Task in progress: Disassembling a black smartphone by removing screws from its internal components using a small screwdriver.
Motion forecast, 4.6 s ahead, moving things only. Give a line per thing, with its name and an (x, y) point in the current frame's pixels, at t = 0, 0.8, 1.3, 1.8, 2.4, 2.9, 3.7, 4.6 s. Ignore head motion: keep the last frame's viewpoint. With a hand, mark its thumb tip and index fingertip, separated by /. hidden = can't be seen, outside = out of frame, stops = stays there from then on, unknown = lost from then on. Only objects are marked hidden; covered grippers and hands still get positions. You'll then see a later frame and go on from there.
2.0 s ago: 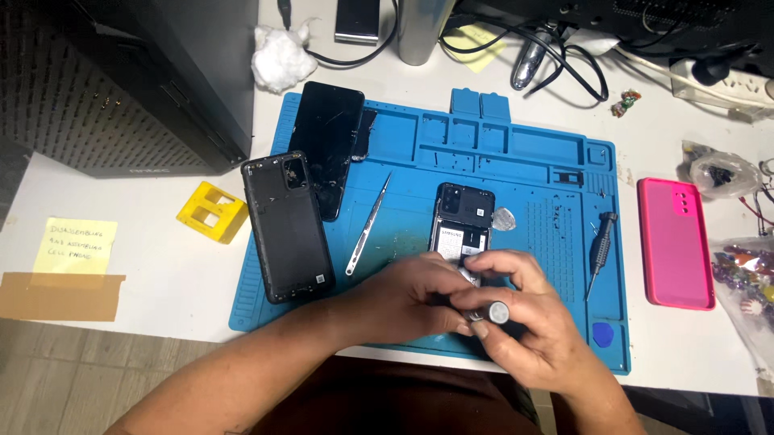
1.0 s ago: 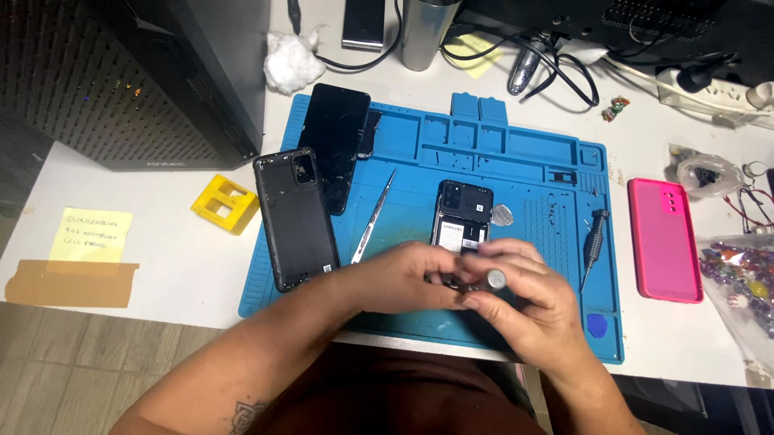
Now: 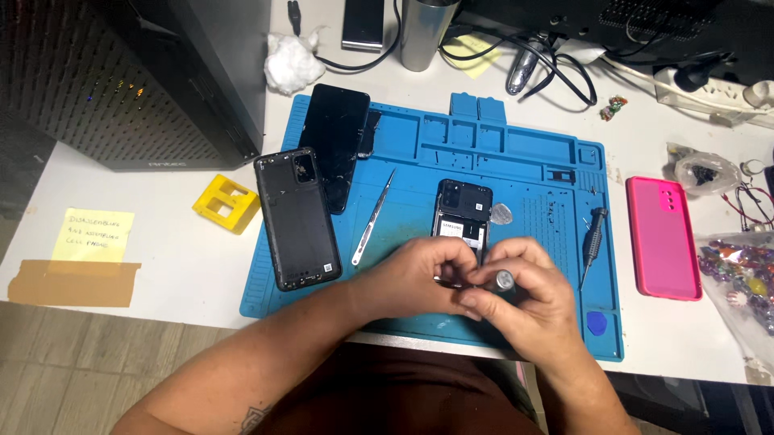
black screwdriver with silver cap: (489, 283) (479, 277) (482, 268) (474, 266) (481, 275) (487, 279) (474, 277) (487, 298)
left hand: (480, 316)/(468, 286) (456, 292)/(478, 283) (465, 300)/(461, 281) (463, 291)/(474, 282) (462, 302)/(472, 281) (466, 303)/(474, 281) (474, 317)/(462, 287) (461, 308)/(466, 285)
right hand: (462, 297)/(473, 280) (471, 293)/(480, 246) (480, 283)/(471, 258) (470, 282)/(478, 234) (479, 287)/(475, 263) (478, 292)/(473, 267) (460, 295)/(471, 272) (477, 309)/(471, 290)

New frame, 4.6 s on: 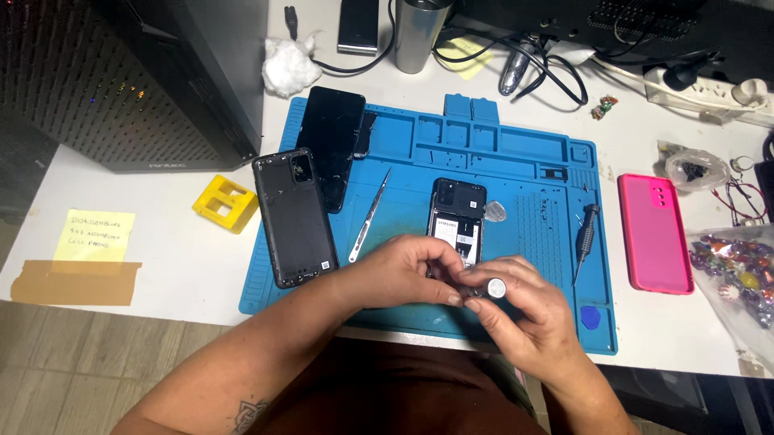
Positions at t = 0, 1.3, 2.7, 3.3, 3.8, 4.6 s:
black screwdriver with silver cap: (481, 291) (502, 259) (496, 289) (495, 291) (480, 282) (481, 274)
left hand: (457, 303)/(462, 281) (414, 296)/(438, 280) (433, 292)/(427, 295) (432, 292)/(426, 295) (477, 293)/(502, 270) (484, 282)/(492, 279)
right hand: (471, 303)/(465, 284) (496, 270)/(501, 247) (491, 299)/(496, 281) (488, 301)/(493, 284) (477, 300)/(474, 267) (460, 289)/(464, 285)

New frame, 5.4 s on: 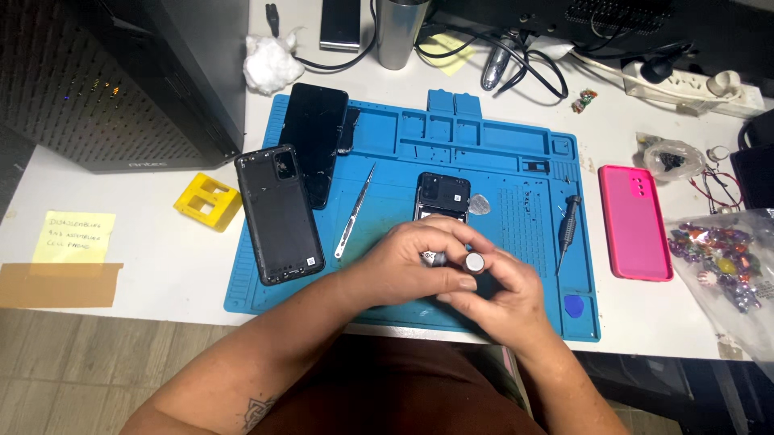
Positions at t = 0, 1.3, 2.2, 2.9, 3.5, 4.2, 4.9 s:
black screwdriver with silver cap: (463, 266) (466, 269) (472, 269) (464, 266) (502, 259) (522, 293) (503, 243)
left hand: (474, 286)/(469, 274) (484, 296)/(469, 274) (475, 277)/(482, 265) (478, 285)/(468, 272) (453, 248)/(455, 243) (429, 284)/(424, 291) (351, 220)/(353, 214)
right hand: (443, 293)/(461, 272) (445, 290)/(466, 273) (451, 282)/(455, 279) (446, 291)/(462, 275) (478, 276)/(485, 259) (495, 297)/(503, 276) (492, 250)/(507, 223)

